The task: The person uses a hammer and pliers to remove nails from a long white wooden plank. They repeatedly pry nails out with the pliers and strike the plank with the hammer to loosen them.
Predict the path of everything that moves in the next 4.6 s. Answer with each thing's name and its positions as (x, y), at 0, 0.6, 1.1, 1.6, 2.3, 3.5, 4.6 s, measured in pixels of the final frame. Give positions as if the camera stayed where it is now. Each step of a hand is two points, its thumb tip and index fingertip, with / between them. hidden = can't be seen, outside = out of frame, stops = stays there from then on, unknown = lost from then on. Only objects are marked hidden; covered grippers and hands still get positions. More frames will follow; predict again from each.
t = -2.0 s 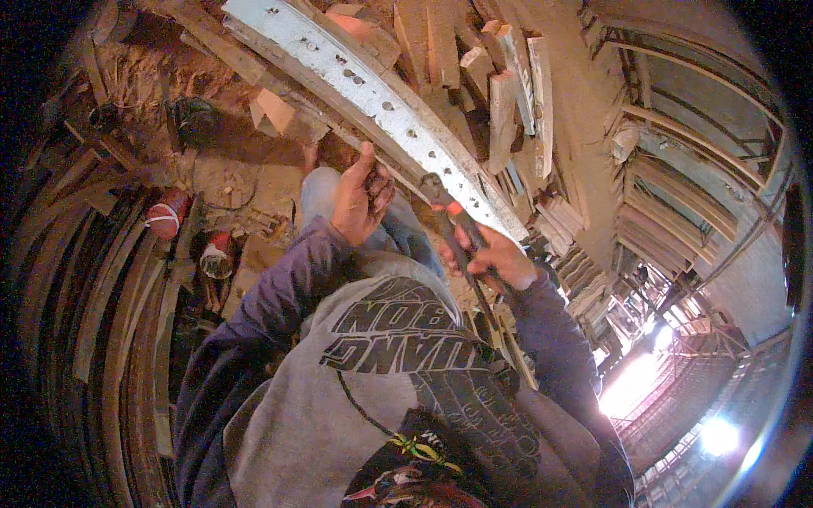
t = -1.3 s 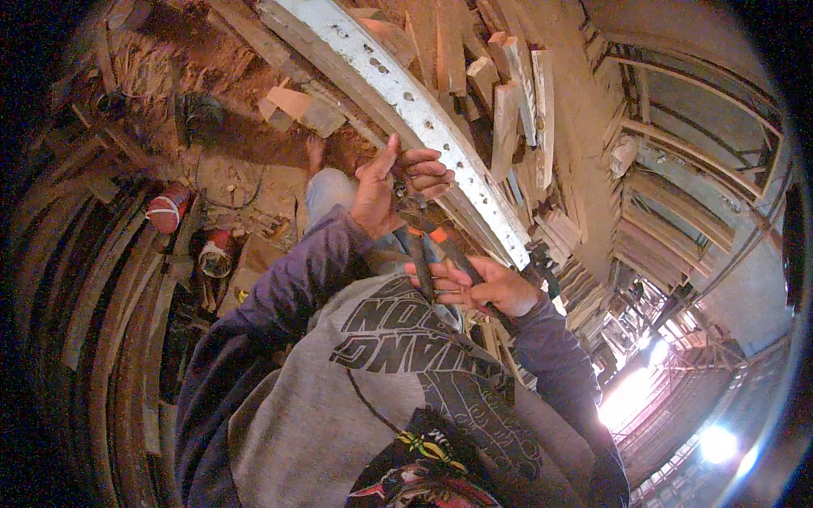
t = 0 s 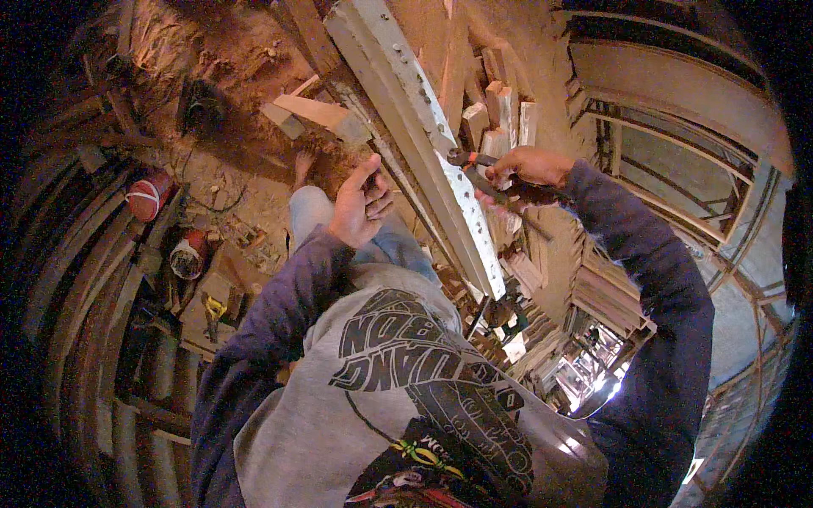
black pliers with orange bands: (486, 171) (463, 209) (432, 236) (446, 244) (422, 247) (445, 216) (485, 183)
handful of rusty nails: hidden hidden (409, 187) (427, 180) hidden hidden hidden
left hand: (371, 158)/(375, 182) (362, 149)/(369, 168) (408, 137)/(445, 156) (420, 125)/(463, 148) (417, 159)/(424, 144) (403, 177)/(426, 150) (391, 167)/(427, 130)
right hand: (485, 175)/(487, 188) (452, 243)/(458, 229) (448, 275)/(429, 242) (472, 286)/(447, 258) (402, 283)/(410, 279) (449, 257)/(438, 226) (491, 183)/(461, 184)

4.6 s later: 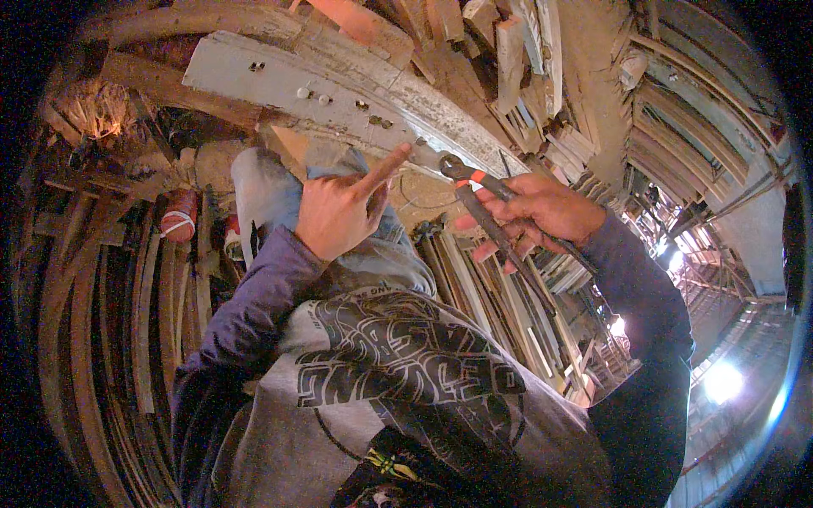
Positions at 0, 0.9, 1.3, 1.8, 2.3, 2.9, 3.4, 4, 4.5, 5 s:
black pliers with orange bands: (489, 197) (486, 198) (485, 204) (486, 227) (446, 263) (432, 272) (454, 211) (466, 197) (480, 190) (462, 202)
left hand: (380, 190)/(405, 143) (381, 184)/(404, 141) (381, 182)/(406, 139) (398, 178)/(410, 146) (402, 124)/(443, 162) (375, 124)/(413, 154) (349, 125)/(348, 148) (345, 123)/(336, 155) (345, 127)/(335, 160) (352, 128)/(345, 164)
right hand: (494, 210)/(464, 191) (473, 199)/(459, 190) (473, 219)/(465, 198) (474, 250)/(481, 220) (453, 295)/(454, 257) (452, 310)/(452, 302) (466, 250)/(446, 191) (514, 223)/(473, 194) (507, 206)/(461, 182) (482, 234)/(464, 208)

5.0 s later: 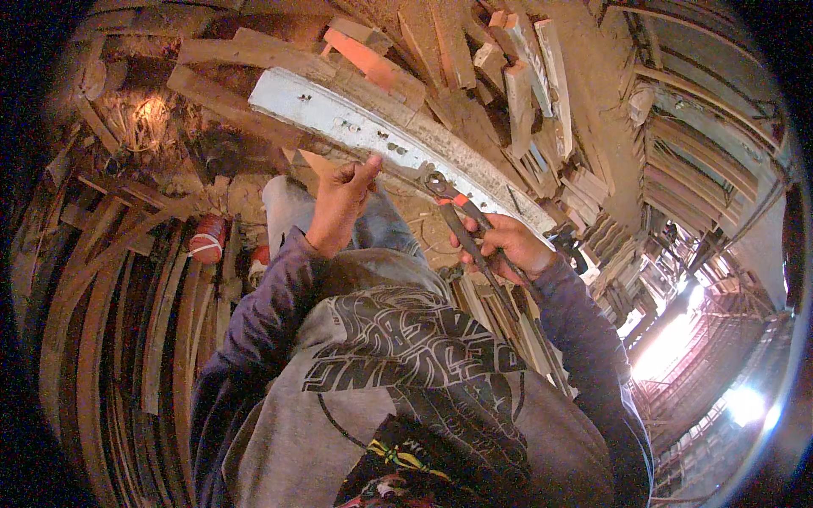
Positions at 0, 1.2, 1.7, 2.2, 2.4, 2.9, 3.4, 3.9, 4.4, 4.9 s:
black pliers with orange bands: (466, 222) (447, 170) (453, 186) (454, 191) (455, 187) (449, 172) (455, 176) (430, 244) (401, 258) (441, 190)
left hand: (373, 156)/(367, 186) (318, 149)/(367, 141) (326, 147)/(362, 157) (349, 148)/(356, 177) (354, 148)/(363, 179) (354, 144)/(371, 180) (350, 143)/(369, 178) (307, 146)/(349, 151) (313, 148)/(365, 153) (335, 149)/(345, 177)
right hand: (485, 249)/(468, 227) (413, 198)/(432, 198) (424, 220)/(441, 213) (463, 226)/(449, 195) (471, 223)/(450, 194) (467, 177)/(454, 175) (454, 185)/(449, 188) (436, 275)/(417, 240) (420, 300)/(399, 261) (461, 219)/(438, 196)

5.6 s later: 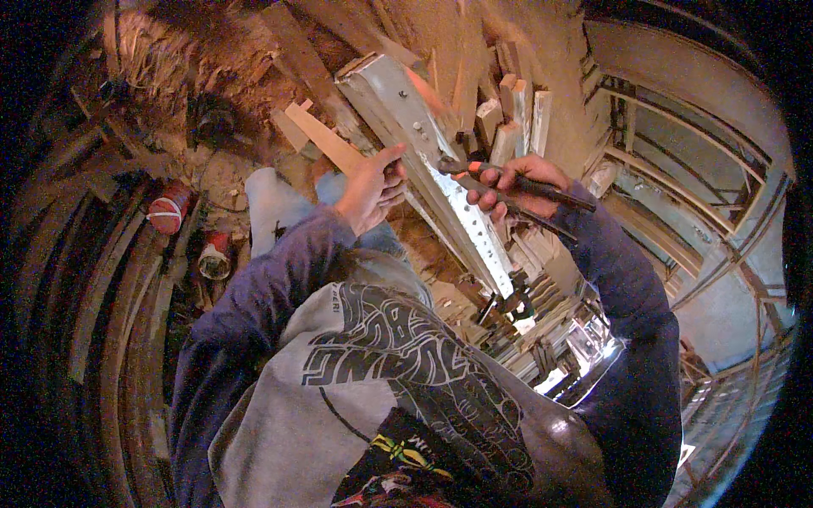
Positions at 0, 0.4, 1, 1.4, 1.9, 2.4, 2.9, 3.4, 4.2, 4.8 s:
black pliers with orange bands: (495, 185) (474, 203) (448, 241) (426, 257) (461, 187) (481, 165) (478, 165) (434, 227) (417, 247) (469, 170)
handful of rusty nails: hidden hidden (378, 174) (383, 184) hidden hidden hidden (354, 176) (367, 188) hidden
left hand: (395, 145)/(395, 172) (402, 149)/(399, 175) (379, 139)/(396, 159) (381, 139)/(404, 156) (360, 138)/(368, 161) (348, 132)/(355, 155) (359, 138)/(364, 163) (346, 134)/(376, 139) (367, 137)/(400, 151) (355, 135)/(357, 164)
right hand: (502, 183)/(475, 174) (475, 219)/(456, 193) (437, 257)/(434, 225) (440, 295)/(412, 253) (466, 213)/(446, 182) (481, 162)/(456, 161) (461, 168)/(460, 177) (423, 252)/(422, 226) (438, 283)/(402, 239) (463, 187)/(455, 178)

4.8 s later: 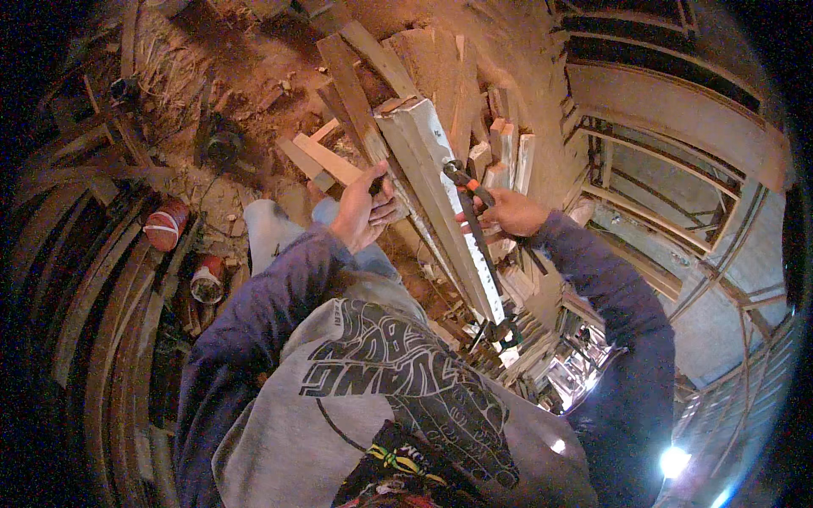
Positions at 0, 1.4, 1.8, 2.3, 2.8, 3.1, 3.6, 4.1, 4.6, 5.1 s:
black pliers with orange bands: (475, 201) (459, 213) (429, 252) (467, 210) (475, 170) (483, 150) (471, 168) (429, 211) (402, 255) (368, 289)
left hand: (381, 165)/(383, 190) (383, 163)/(392, 185) (396, 163)/(418, 173) (378, 160)/(386, 179) (362, 155)/(368, 178) (351, 148)/(357, 170) (351, 142)/(355, 164) (356, 153)/(366, 167) (366, 229)/(381, 223) (330, 310)/(332, 299)
right hand: (471, 215)/(462, 208) (456, 221)/(444, 205) (430, 277)/(416, 258) (472, 244)/(458, 215) (472, 170)/(460, 168) (470, 138)/(456, 155) (451, 172)/(444, 164) (409, 223)/(427, 218) (386, 270)/(407, 259) (378, 300)/(374, 293)

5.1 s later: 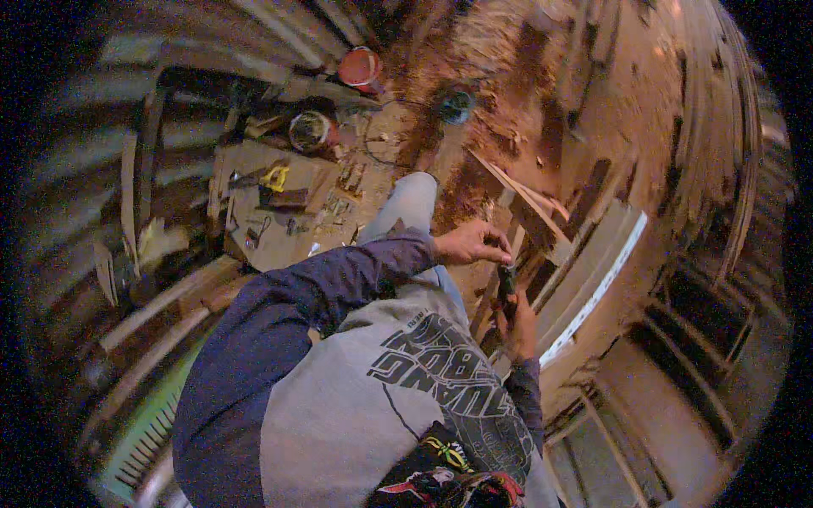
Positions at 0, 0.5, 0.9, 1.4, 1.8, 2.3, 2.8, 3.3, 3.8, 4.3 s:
black pliers with orange bands: (508, 292) (451, 279) (445, 281) (440, 285) (440, 285) (423, 284) (403, 266) (415, 408) (454, 414) (463, 411)
left hand: (508, 261)/(507, 260) (409, 200)/(417, 203) (331, 158)/(334, 162) (304, 142)/(310, 140) (306, 138)/(312, 138) (315, 142)/(319, 143) (352, 182)/(354, 178) (444, 260)/(455, 259) outside outside
right hand: (500, 307)/(508, 299) (444, 294)/(440, 289) (443, 289)/(445, 285) (436, 289)/(443, 283) (437, 293)/(444, 285) (420, 290)/(426, 284) (400, 279)/(403, 281) (413, 396)/(415, 402) (448, 409)/(448, 415) (446, 412)/(448, 419)

